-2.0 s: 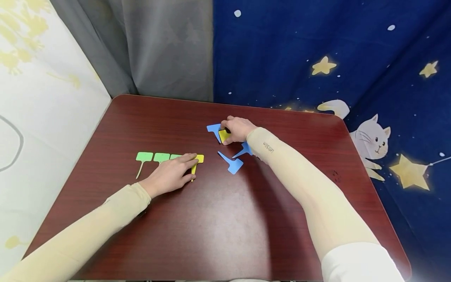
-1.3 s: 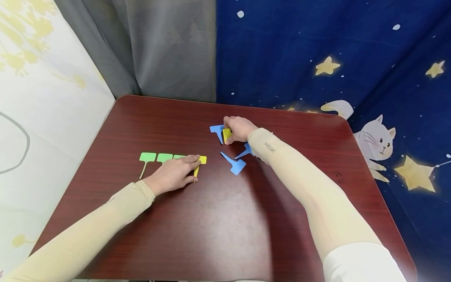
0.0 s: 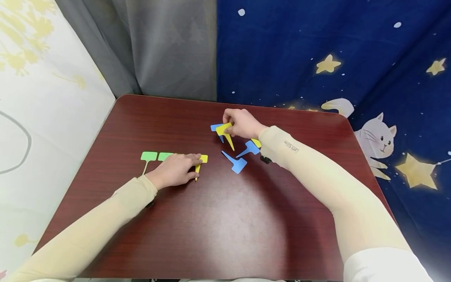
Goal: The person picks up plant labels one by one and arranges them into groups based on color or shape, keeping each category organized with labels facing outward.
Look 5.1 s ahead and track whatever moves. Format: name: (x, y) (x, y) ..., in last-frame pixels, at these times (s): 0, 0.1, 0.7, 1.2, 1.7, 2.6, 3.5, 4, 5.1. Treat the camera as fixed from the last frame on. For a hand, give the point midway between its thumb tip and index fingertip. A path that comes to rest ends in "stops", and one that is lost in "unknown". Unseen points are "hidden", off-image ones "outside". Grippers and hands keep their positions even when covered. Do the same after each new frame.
yellow plant label: (225, 132) (224, 133) (216, 154) (216, 160) (217, 161) stops
yellow plant label: (256, 143) (256, 143) (256, 143) (256, 143) (256, 143) (256, 143) (258, 137) (261, 136) (265, 138)
blue plant label: (237, 164) (237, 164) (237, 164) (237, 164) (237, 164) (237, 145) (260, 148) stops
left hand: (196, 169) (196, 169) (196, 169) (197, 168) (198, 168) (211, 169) (216, 169) stops
right hand: (221, 129) (220, 131) (213, 151) (213, 158) (212, 160) (232, 158) (258, 139) (256, 138) (260, 138)

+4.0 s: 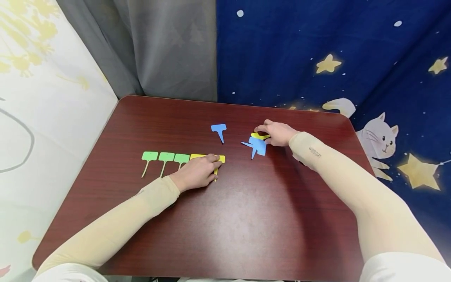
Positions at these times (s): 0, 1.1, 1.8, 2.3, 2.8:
yellow plant label: (260, 136) (264, 137) (269, 133) (274, 130) (267, 133)
right hand: (256, 138) (260, 139) (261, 134) (270, 127) (266, 131)

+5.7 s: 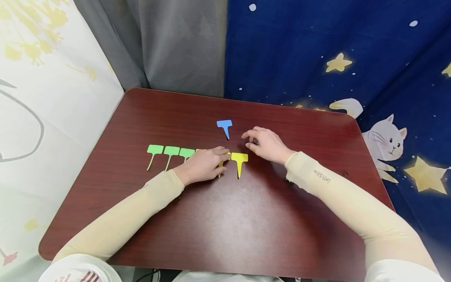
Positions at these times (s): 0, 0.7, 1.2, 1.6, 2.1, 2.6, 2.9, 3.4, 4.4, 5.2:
blue plant label: (260, 142) (257, 147) (259, 141) (260, 136) (260, 137) (259, 140) (260, 140) (259, 156) (256, 162) (256, 161)
left hand: (224, 163) (237, 166) (238, 167) (237, 169) (235, 174) (235, 174) (237, 171) stops
right hand: (240, 142) (252, 148) (252, 150) (252, 149) (252, 148) (256, 140) (259, 140) (260, 157) (255, 175) (253, 172)

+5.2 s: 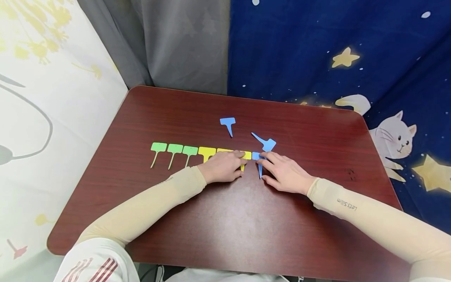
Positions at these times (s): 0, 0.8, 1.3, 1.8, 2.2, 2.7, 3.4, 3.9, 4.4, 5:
blue plant label: (268, 144) (267, 145) (268, 144) (268, 143) (268, 144) (267, 142) (272, 129) (281, 135) (283, 148) (278, 157)
left hand: (242, 168) (247, 167) (254, 171) unknown
right hand: (256, 170) (264, 149) (264, 144) (264, 145) (264, 145) (264, 143) (270, 127) (276, 131) (277, 143) (274, 153)

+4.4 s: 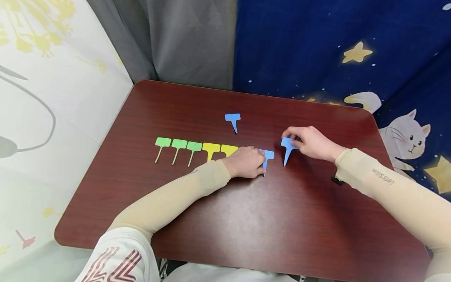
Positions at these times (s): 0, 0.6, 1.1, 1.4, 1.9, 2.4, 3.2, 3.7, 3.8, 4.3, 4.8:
blue plant label: (289, 146) (284, 155) (282, 157) (281, 157) stops
left hand: (258, 169) (257, 171) (257, 171) (258, 171) (259, 169) (259, 168) (256, 161) (236, 162) (233, 163) (225, 160) (225, 163)
right hand: (283, 140) (280, 151) (278, 153) (276, 155) (276, 157) (276, 157) (266, 143) (242, 123) (239, 120) (228, 120) (228, 122)

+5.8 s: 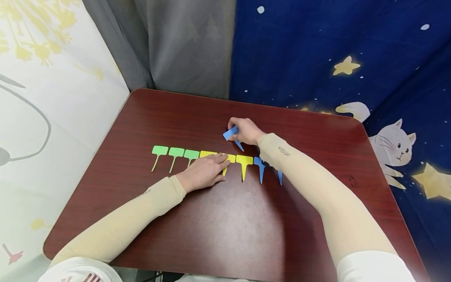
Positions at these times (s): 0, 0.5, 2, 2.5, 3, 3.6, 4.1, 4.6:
blue plant label: (233, 135) (237, 131) (291, 152) (301, 165) (300, 167) stops
right hand: (225, 134) (231, 130) (290, 149) (300, 163) (298, 165) (295, 166) stops

